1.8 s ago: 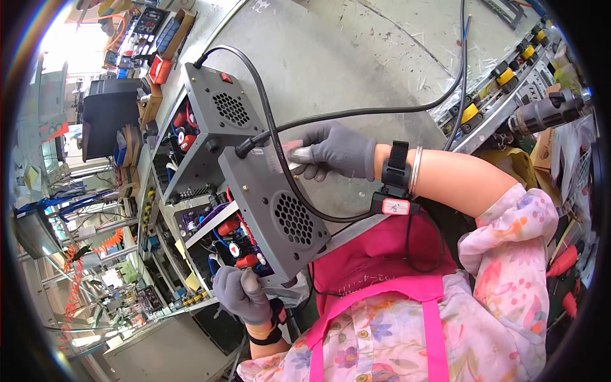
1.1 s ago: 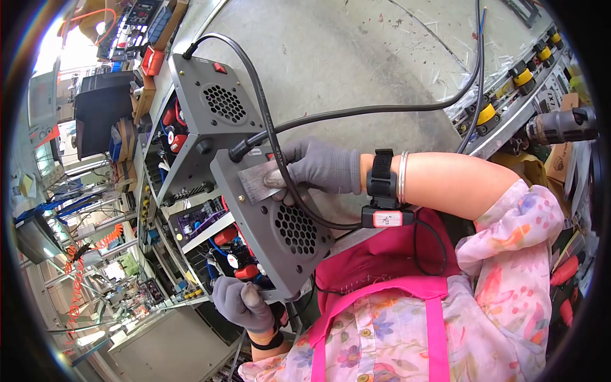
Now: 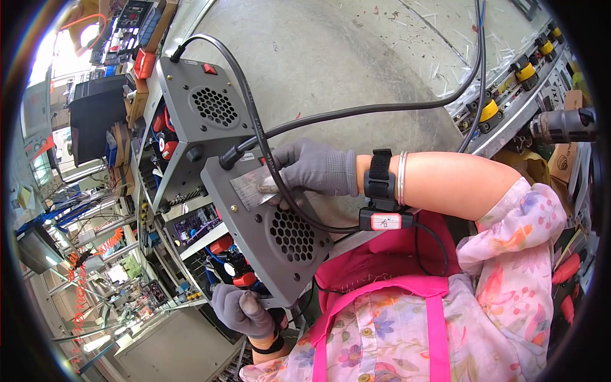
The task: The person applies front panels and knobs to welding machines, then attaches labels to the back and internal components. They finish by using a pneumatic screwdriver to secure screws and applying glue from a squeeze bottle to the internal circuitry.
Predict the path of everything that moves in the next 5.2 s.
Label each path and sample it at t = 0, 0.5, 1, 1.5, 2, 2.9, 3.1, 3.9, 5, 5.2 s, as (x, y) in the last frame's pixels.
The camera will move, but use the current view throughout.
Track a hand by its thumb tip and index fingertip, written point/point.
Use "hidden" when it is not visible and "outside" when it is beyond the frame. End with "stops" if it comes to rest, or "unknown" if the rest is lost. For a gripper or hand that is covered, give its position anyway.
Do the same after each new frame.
gray open-frame welding machine: (243, 234) (253, 225) (253, 225) (253, 225) (260, 214) (244, 206) (242, 206) (244, 202) (259, 220) (262, 226)
left hand: (249, 293)/(250, 300) (257, 293)/(246, 297) (290, 277)/(262, 206) (282, 250)/(244, 205) (259, 239)/(221, 173) (254, 244)/(216, 165) (254, 243)/(216, 166) (255, 243)/(220, 167) (262, 238)/(247, 200) (261, 237)/(243, 203)
right hand: (263, 187)/(263, 186) (262, 188)/(262, 188) (261, 185)/(270, 188) (262, 187)/(264, 187) (262, 185)/(265, 188) (260, 182)/(268, 184) (260, 183)/(268, 185) (259, 183)/(268, 186) (260, 188)/(269, 186) (273, 191)/(287, 178)

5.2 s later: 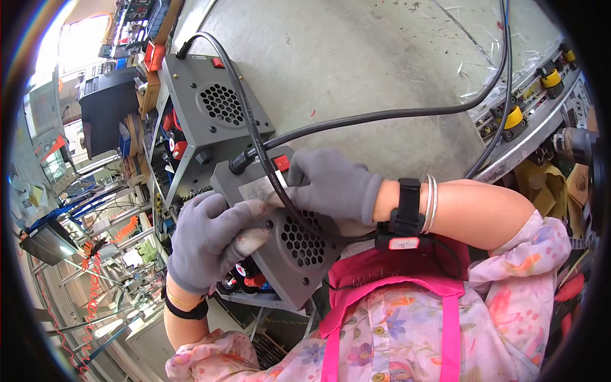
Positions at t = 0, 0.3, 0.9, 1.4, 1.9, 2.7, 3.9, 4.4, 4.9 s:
gray open-frame welding machine: (270, 241) (266, 252) (258, 269) (267, 283) (262, 283) (230, 296) (258, 243) stops
silver printed label: hidden hidden hidden (562, 297) (561, 283) (365, 68) (200, 65) stops
left hand: (270, 245)/(253, 210) (271, 248)/(246, 193) (244, 227)/(240, 196) (276, 261)/(270, 235) (273, 257)/(268, 232) (256, 334)/(229, 313) (209, 268)/(192, 259) stops
right hand: (284, 194)/(300, 180) (307, 183)/(279, 146) (334, 231)/(307, 196) (546, 280)/(537, 267) (561, 273)/(557, 263) (380, 61)/(373, 74) (203, 64)/(205, 76) (203, 60)/(204, 71) (202, 65)/(207, 74)

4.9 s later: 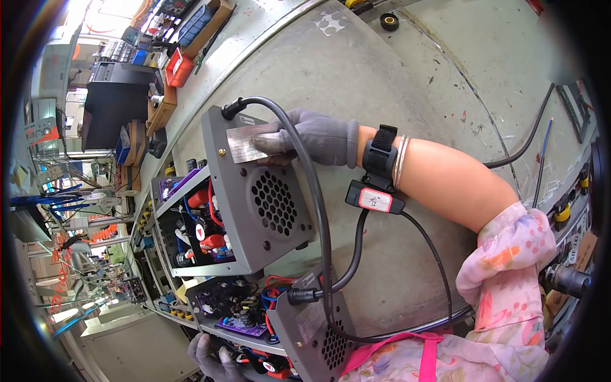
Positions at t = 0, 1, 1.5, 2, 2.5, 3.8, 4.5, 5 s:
gray open-frame welding machine: (275, 332) (272, 333) (271, 326) (273, 320) (274, 311) (284, 369) (283, 366) (287, 381)
gray open-frame welding machine: (231, 202) (231, 202) (231, 202) (231, 202) (231, 202) (219, 210) (195, 221) (191, 305)
left hand: (222, 349)/(204, 336) (222, 349)/(207, 336) (224, 351)/(208, 339) (223, 352)/(208, 340) (225, 358)/(206, 345) (171, 244)/(152, 231) (160, 242)/(137, 223) (205, 327)/(178, 334)
right hand: (257, 142)/(254, 147) (243, 145)/(265, 155) (260, 121)/(251, 119) (278, 154)/(254, 132) (274, 176)/(260, 146) (414, 374)/outside (408, 368)/(410, 374) outside

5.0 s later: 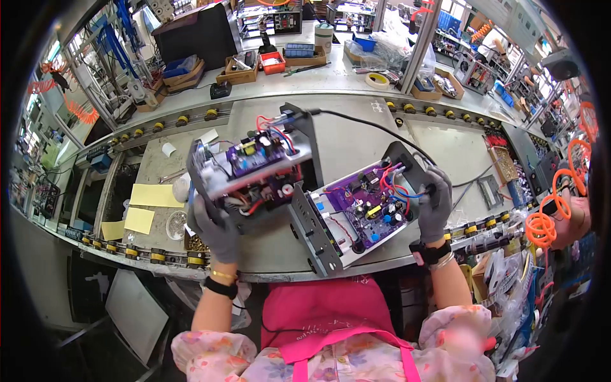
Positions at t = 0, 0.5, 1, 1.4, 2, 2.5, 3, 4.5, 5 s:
gray open-frame welding machine: (361, 212) (367, 214) (368, 211) (359, 211) (360, 217) (378, 264) (345, 245) (343, 235) (343, 235)
gray open-frame welding machine: (256, 170) (263, 180) (274, 178) (282, 167) (302, 133) (325, 169) (342, 155) stops
pneumatic screwdriver: (487, 239) (487, 239) (487, 239) (487, 239) (487, 239) (487, 239) (487, 239) (502, 238) (497, 237)
left hand: (222, 211)/(196, 196) (190, 167)/(202, 162) (204, 208)/(209, 183) (242, 197)/(229, 178) (257, 108)/(254, 128) (287, 206)/(273, 191) (214, 201)/(216, 206) (186, 240)/(183, 233) (178, 238)/(174, 240)
right hand: (425, 190)/(429, 172) (416, 210)/(437, 196) (443, 172)/(446, 153) (405, 175)/(407, 153) (412, 177)/(414, 177) (431, 271)/(435, 259) (398, 266)/(404, 254) (499, 237)/(513, 241) (488, 236)/(512, 233)

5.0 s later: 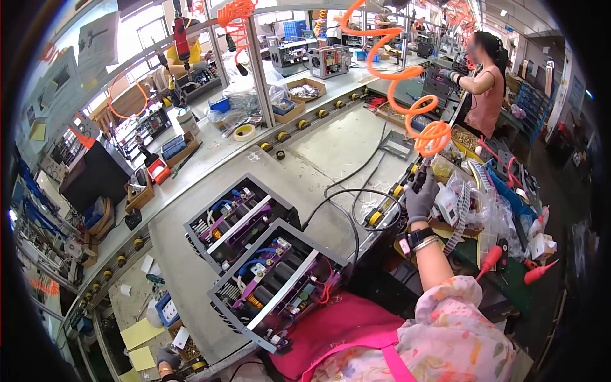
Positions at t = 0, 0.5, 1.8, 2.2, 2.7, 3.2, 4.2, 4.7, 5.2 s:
pneumatic screwdriver: (418, 181) (409, 194) outside outside outside outside (195, 325) (176, 312) (172, 303)
left hand: (177, 356)/(176, 359) (156, 350)/(156, 350) (234, 366)/(235, 359) (230, 369)/(243, 365) (237, 362)/(253, 361) (236, 361)/(254, 360) (239, 359)/(253, 351) (249, 361)/(247, 350) (256, 366)/(246, 354)
right hand: (408, 188)/(428, 167) (402, 196)/(422, 178) outside/(232, 338) outside/(230, 350) outside/(246, 363) outside/(215, 355) (199, 344)/(166, 298) (187, 337)/(161, 306) (182, 335)/(158, 296)

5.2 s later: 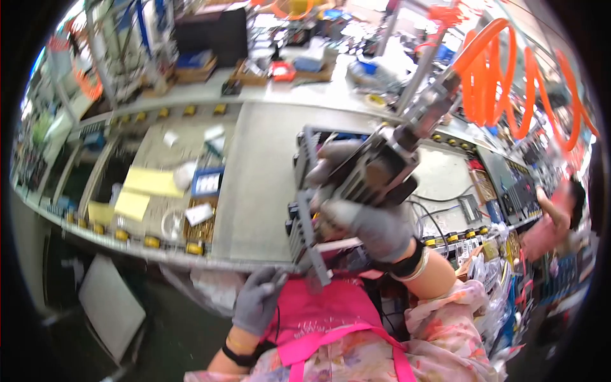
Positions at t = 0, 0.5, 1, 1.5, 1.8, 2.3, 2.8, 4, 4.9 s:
gray open-frame welding machine: (320, 153) (320, 153) (320, 153) (320, 153) (320, 153) (320, 153) (320, 153) (338, 164) (334, 169)
pneumatic screwdriver: (377, 170) (379, 208) (399, 239) (404, 253) (407, 260) (401, 269) (405, 253) (364, 87) (344, 90)
left hand: (277, 289)/(277, 271) (268, 282)/(279, 275) (272, 280)/(274, 276) (272, 270)/(286, 277) (273, 268)/(289, 276) (275, 263)/(290, 273) (275, 239)/(292, 254) (323, 167)/(318, 147) (323, 164)/(318, 149)
right hand: (328, 207)/(326, 155) (338, 248)/(336, 186) (354, 266)/(361, 206) (345, 284)/(358, 221) (349, 290)/(368, 231) (345, 296)/(361, 237) (350, 274)/(370, 200) (343, 98)/(342, 73) (322, 107)/(322, 85)

